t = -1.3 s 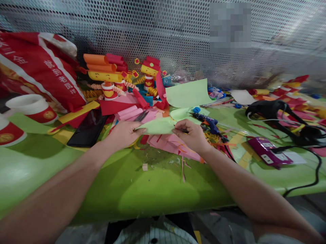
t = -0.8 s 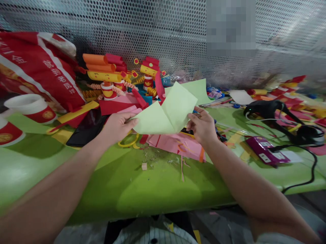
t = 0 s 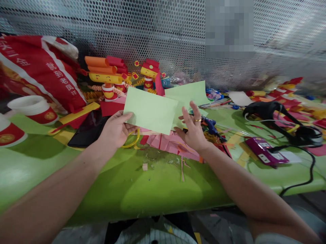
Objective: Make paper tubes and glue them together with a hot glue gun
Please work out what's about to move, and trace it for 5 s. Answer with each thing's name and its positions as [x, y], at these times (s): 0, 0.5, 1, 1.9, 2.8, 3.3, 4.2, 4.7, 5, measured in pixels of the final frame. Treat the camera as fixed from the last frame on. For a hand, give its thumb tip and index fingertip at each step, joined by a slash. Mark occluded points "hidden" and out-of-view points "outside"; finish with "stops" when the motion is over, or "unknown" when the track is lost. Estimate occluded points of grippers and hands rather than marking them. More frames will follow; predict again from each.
light green paper sheet (tube piece): [150, 111] [161, 129] [159, 126] [162, 128] [162, 129] [161, 126] [161, 125] [157, 124] [159, 123]
left hand: [133, 115]/[131, 114] [145, 124]/[148, 122] [145, 127]/[144, 123] [149, 131]/[151, 124] [142, 132]/[149, 133] [143, 127]/[142, 121] [149, 127]/[148, 128] [141, 126]/[142, 127] [143, 123]/[145, 127]
right hand: [177, 127]/[182, 108] [172, 143]/[165, 137] [176, 137]/[174, 141] [170, 130]/[175, 135] [183, 115]/[174, 125] [174, 124]/[175, 126] [175, 122]/[177, 125] [173, 127]/[176, 129] [174, 126]/[178, 128]

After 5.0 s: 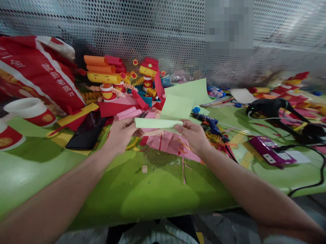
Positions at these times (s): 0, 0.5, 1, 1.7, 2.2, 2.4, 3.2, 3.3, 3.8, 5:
left hand: [142, 124]/[143, 128] [139, 121]/[145, 122] [139, 122]/[146, 119] [145, 123]/[147, 123] [147, 126]/[146, 126] [145, 125]/[145, 125] [145, 127]/[144, 128] stops
right hand: [174, 126]/[178, 128] [174, 125]/[180, 129] [176, 124]/[180, 128] [176, 125]/[178, 123] [181, 121]/[182, 126] [190, 115]/[183, 125] [178, 124]/[180, 129] stops

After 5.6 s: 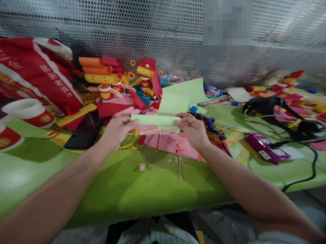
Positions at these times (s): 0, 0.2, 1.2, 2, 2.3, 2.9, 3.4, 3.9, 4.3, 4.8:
right hand: [174, 122]/[178, 127] [175, 121]/[178, 124] [175, 120]/[183, 131] [177, 121]/[178, 126] [179, 117]/[180, 122] [179, 117]/[181, 122] [181, 117]/[183, 117] [178, 120]/[181, 122] [179, 120]/[179, 121] [177, 121]/[178, 121]

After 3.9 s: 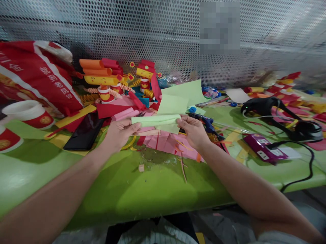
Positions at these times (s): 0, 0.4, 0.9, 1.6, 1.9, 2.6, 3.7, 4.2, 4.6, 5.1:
light green paper sheet (tube piece): [156, 121] [156, 122] [155, 121] [154, 119] [153, 118] [154, 118] [141, 111] [143, 112] [144, 112] [146, 112]
blue hot glue gun: [205, 122] [205, 122] [205, 122] [205, 122] [205, 122] [205, 122] [204, 121] [208, 110] [223, 97] [178, 125]
left hand: [142, 125]/[141, 129] [141, 123]/[141, 125] [140, 123]/[140, 125] [140, 123]/[137, 128] [137, 122]/[135, 130] [138, 122]/[138, 127] [129, 115]/[129, 116] [130, 116]/[132, 119] unknown
right hand: [177, 121]/[179, 123] [178, 121]/[178, 122] [175, 122]/[177, 122] [175, 122]/[178, 123] [173, 122]/[175, 124] [175, 121]/[176, 124] [202, 118]/[211, 124] [206, 117]/[211, 119] [204, 110]/[204, 108] [169, 137]/[170, 137]

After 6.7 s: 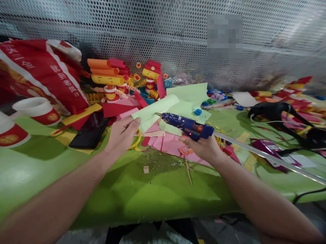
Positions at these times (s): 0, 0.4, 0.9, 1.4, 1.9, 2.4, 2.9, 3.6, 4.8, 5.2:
blue hot glue gun: [188, 126] [190, 124] [194, 120] [198, 117] [201, 114] [202, 112] [202, 112] [189, 123] [193, 120] [188, 126]
left hand: [140, 121]/[137, 132] [139, 120]/[137, 132] [138, 120]/[133, 133] [137, 119]/[130, 133] [138, 119]/[132, 132] [138, 120]/[134, 131] [138, 120]/[133, 131] [139, 120]/[136, 131] [137, 119]/[130, 132] [141, 122]/[136, 134]
right hand: [176, 137]/[182, 137] [178, 135]/[185, 138] [182, 131]/[186, 133] [184, 126]/[191, 132] [187, 123]/[194, 127] [188, 121]/[195, 124] [188, 121]/[194, 125] [177, 133]/[184, 137] [181, 129]/[186, 130] [176, 137]/[184, 135]

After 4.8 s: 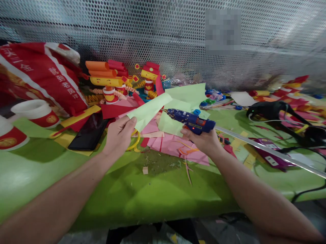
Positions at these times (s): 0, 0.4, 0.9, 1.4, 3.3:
light green paper sheet (tube piece): [149, 111] [152, 111] [158, 111] stops
blue hot glue gun: [192, 120] [186, 127] [177, 135] [176, 137] [180, 134]
left hand: [136, 120]/[129, 134] [140, 123]/[135, 135] [144, 122]/[146, 130] [144, 122]/[145, 125] [144, 123]/[146, 128]
right hand: [179, 129]/[185, 130] [174, 138]/[182, 136] [167, 146]/[179, 142] [165, 147]/[175, 142] [169, 145]/[180, 142]

